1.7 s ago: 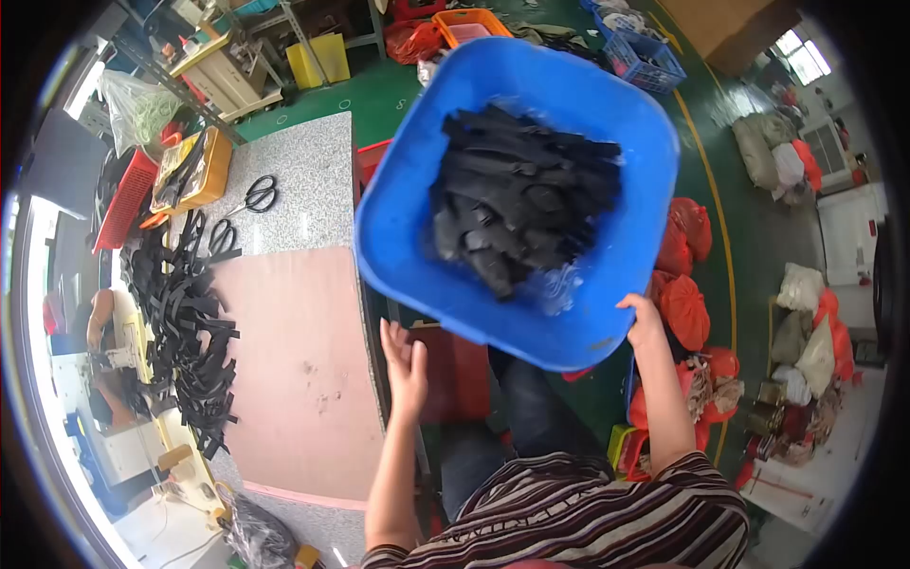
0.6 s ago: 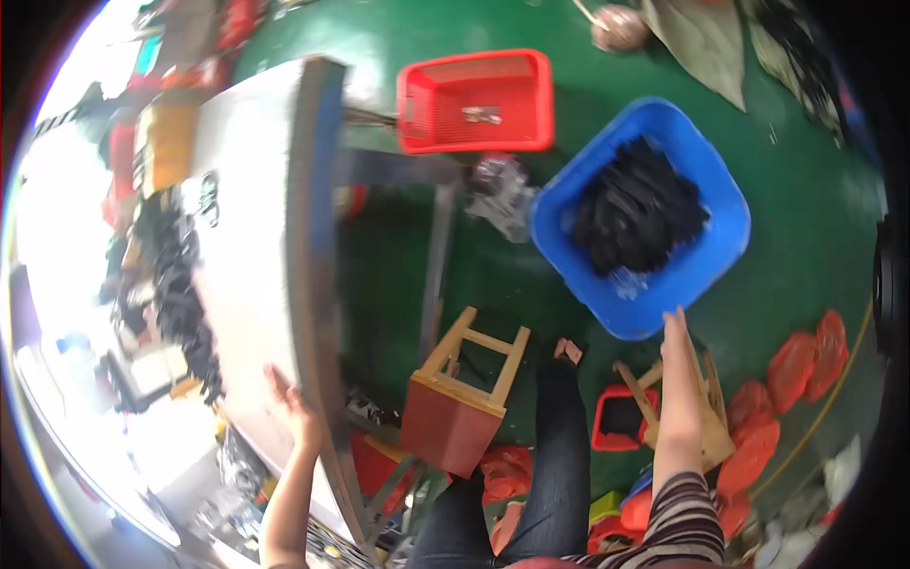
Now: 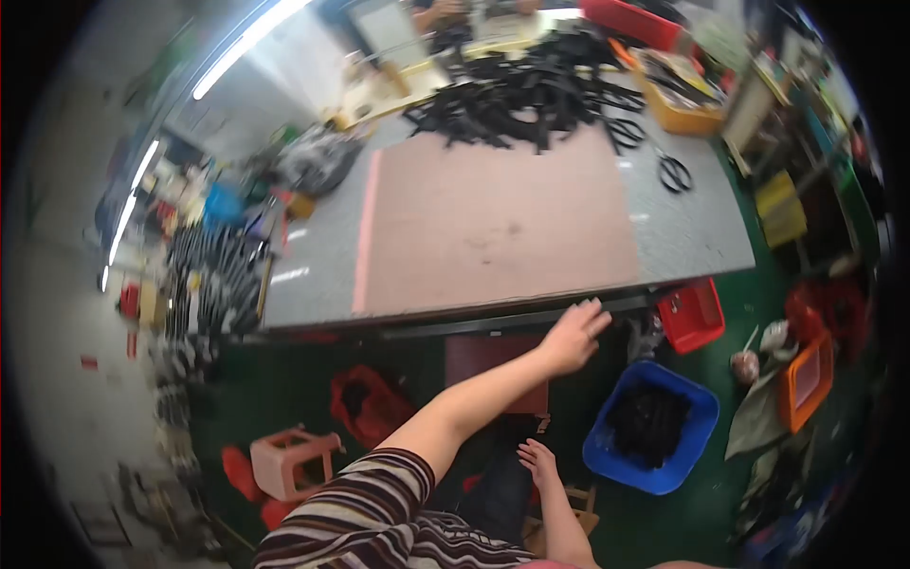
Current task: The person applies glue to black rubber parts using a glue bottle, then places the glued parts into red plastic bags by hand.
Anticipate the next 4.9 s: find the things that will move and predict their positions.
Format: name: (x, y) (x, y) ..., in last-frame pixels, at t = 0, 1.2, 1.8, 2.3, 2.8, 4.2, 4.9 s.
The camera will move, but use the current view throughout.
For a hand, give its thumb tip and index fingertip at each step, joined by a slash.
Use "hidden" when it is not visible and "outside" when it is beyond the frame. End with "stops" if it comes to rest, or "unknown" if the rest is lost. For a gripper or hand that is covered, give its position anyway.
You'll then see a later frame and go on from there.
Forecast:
stack of black rubber parts: hidden (240, 316) (206, 311) (196, 307) (184, 297) (169, 286) (249, 292)
left hand: (594, 344)/(605, 317) (240, 320)/(236, 310) (200, 319)/(202, 308) (195, 305)/(199, 307) (179, 300)/(180, 301) (214, 316)/(212, 311) (211, 311)/(212, 308)
right hand: (532, 448)/(528, 441) (314, 348)/(321, 348) (236, 278)/(237, 277) (201, 292)/(202, 286) (192, 286)/(189, 290) (167, 295)/(164, 292) (242, 290)/(260, 294)

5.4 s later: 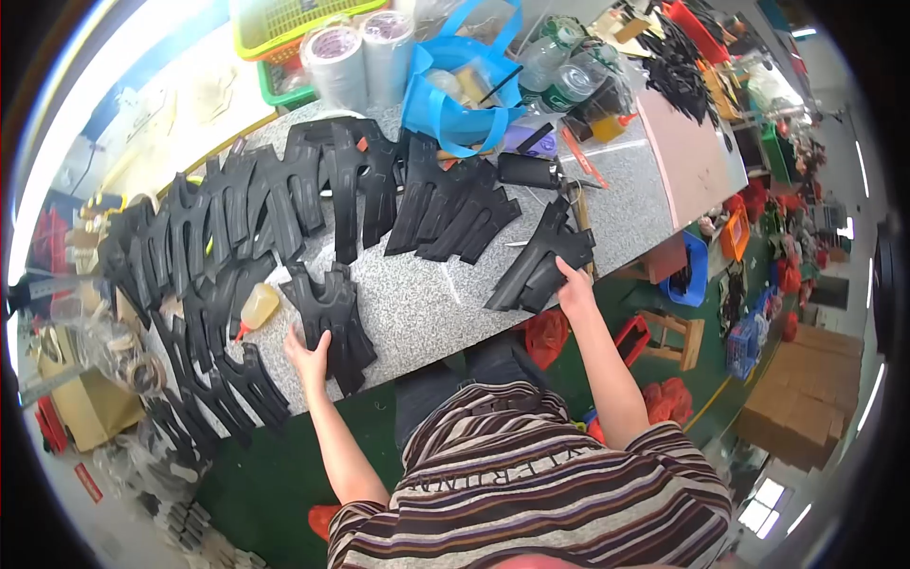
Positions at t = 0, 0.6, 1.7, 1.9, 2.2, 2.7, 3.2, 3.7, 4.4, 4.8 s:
stack of black rubber parts: (543, 260) (481, 199) (609, 270) (634, 263) (657, 263) (707, 254) (747, 269) (780, 214) (780, 181) (762, 153)
bunch of black rubber parts: (331, 320) (401, 213) hidden hidden hidden hidden hidden hidden hidden hidden
bunch of black rubber parts: hidden hidden (452, 252) (452, 252) (468, 258) (542, 230) hidden hidden hidden hidden
left hand: (324, 336)/(289, 327) (419, 264)/(403, 237) (529, 295)/(499, 277) (551, 296)/(517, 277) (473, 271)/(450, 257) (565, 262)/(539, 249) (647, 272)/(629, 236) (712, 216)/(699, 190) (738, 178)/(729, 174) (722, 198)/(716, 196)
right hand: (558, 259)/(559, 250) (486, 213)/(500, 216) (582, 280)/(541, 283) (568, 291)/(554, 290) (579, 282)/(565, 285) (630, 271)/(617, 264) (657, 277)/(647, 270) (725, 228)/(712, 220) (741, 178)/(733, 177) (738, 154)/(750, 152)

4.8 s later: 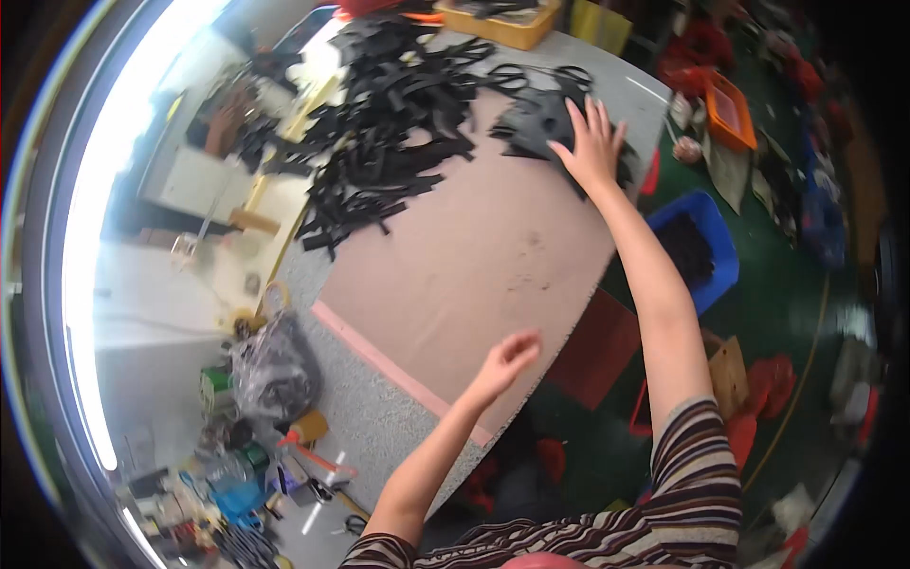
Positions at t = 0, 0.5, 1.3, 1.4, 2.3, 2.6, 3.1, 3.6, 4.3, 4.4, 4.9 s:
stack of black rubber parts: (552, 131) (444, 298) hidden hidden hidden hidden hidden hidden hidden hidden hidden
bunch of black rubber parts: hidden hidden hidden hidden (284, 551) (284, 551) (285, 555) outside outside outside outside
left hand: (536, 351)/(536, 334) (422, 546)/(426, 544) outside outside outside outside outside outside outside outside outside
right hand: (555, 140)/(572, 102) (396, 504)/(388, 500) outside outside outside/(280, 568) (273, 553)/(284, 544) (269, 548)/(272, 546) outside/(270, 568) outside outside outside

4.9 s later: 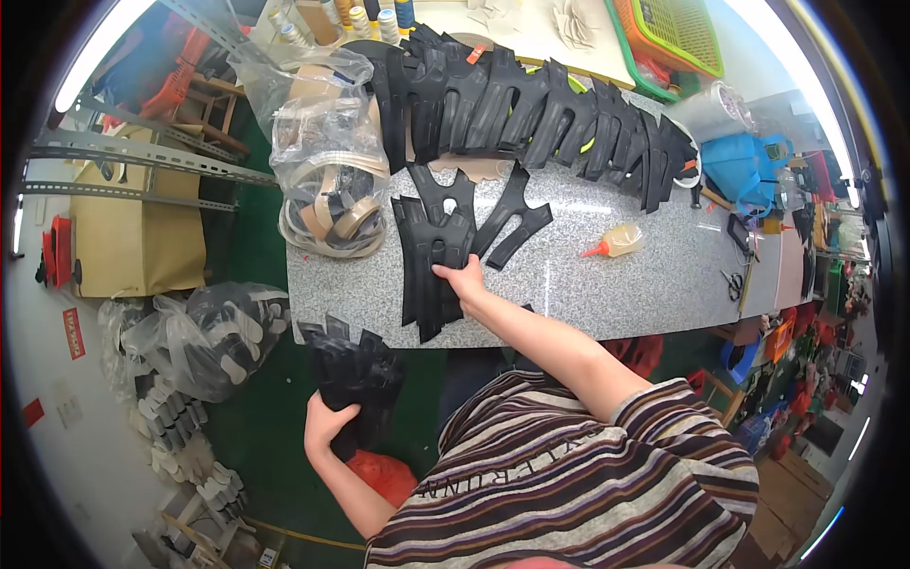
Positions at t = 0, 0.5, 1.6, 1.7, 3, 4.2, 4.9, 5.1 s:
stack of black rubber parts: (355, 377) (441, 266) (508, 270) (511, 273) (511, 275) (511, 275) (517, 275) (523, 279)
bunch of black rubber parts: (657, 156) (657, 156) (657, 156) (657, 156) (618, 130) (671, 175) hidden hidden
left hand: (355, 406)/(347, 385) (443, 277)/(423, 271) (486, 284)/(467, 257) (500, 281)/(460, 251) (506, 177)/(493, 163) (446, 230)/(418, 205) (516, 304)/(486, 279) (454, 335)/(448, 303)
right hand: (436, 269)/(461, 254) (518, 215)/(519, 217) (548, 252)/(534, 262) (597, 238)/(595, 232) (620, 146)/(633, 152) (682, 198)/(670, 179) (578, 255)/(580, 236) (540, 302)/(539, 269)

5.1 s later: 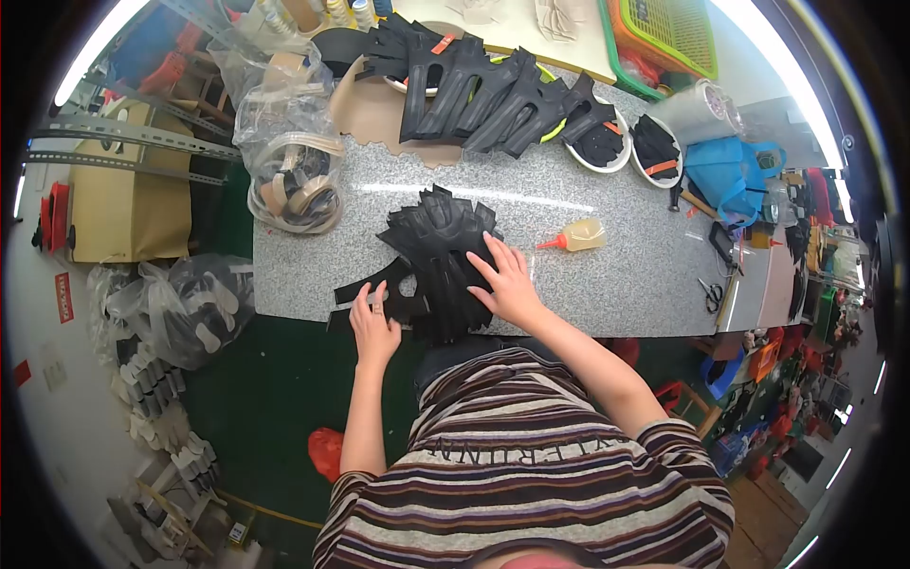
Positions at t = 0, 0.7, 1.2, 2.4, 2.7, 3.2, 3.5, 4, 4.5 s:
stack of black rubber parts: (444, 260) (481, 209) (481, 209) (481, 209) (481, 209) (448, 253) (461, 259) (632, 388) (683, 455)
bunch of black rubber parts: (526, 114) (526, 114) (511, 103) (545, 118) (585, 163) hidden hidden hidden hidden
left hand: (391, 314)/(385, 282) (430, 290)/(409, 271) (450, 105)/(426, 102) (527, 129)/(503, 90) (550, 250)/(540, 198) (410, 268)/(400, 258) (427, 261)/(431, 258) (584, 376)/(578, 354) (673, 427)/(661, 423)
right hand: (476, 288)/(475, 254) (582, 125)/(600, 132) (635, 89)/(630, 85) (566, 119)/(565, 109) (605, 213)/(585, 181) (491, 258)/(520, 244) (489, 253)/(501, 247) (644, 424)/(653, 382) (679, 467)/(670, 458)

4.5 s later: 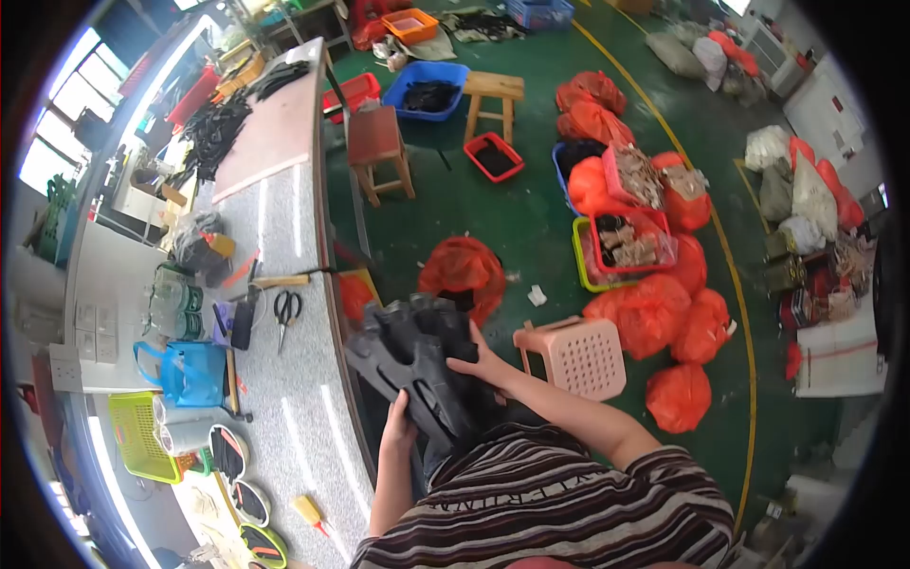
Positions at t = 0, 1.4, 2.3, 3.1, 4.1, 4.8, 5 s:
stack of black rubber parts: (422, 370) (415, 60) (282, 54) (277, 74) stops
left hand: (400, 391)/(416, 380) (408, 52)/(416, 61) (279, 40)/(285, 50) (454, 75)/(462, 76) (503, 121)/(502, 121) (465, 319)/(459, 333) (466, 316)/(468, 318)
right hand: (447, 363)/(470, 318) (428, 35)/(431, 41) (276, 32)/(279, 30) (306, 56)/(296, 59) (422, 170)/(420, 174) (455, 277)/(452, 288) (452, 263)/(452, 264)

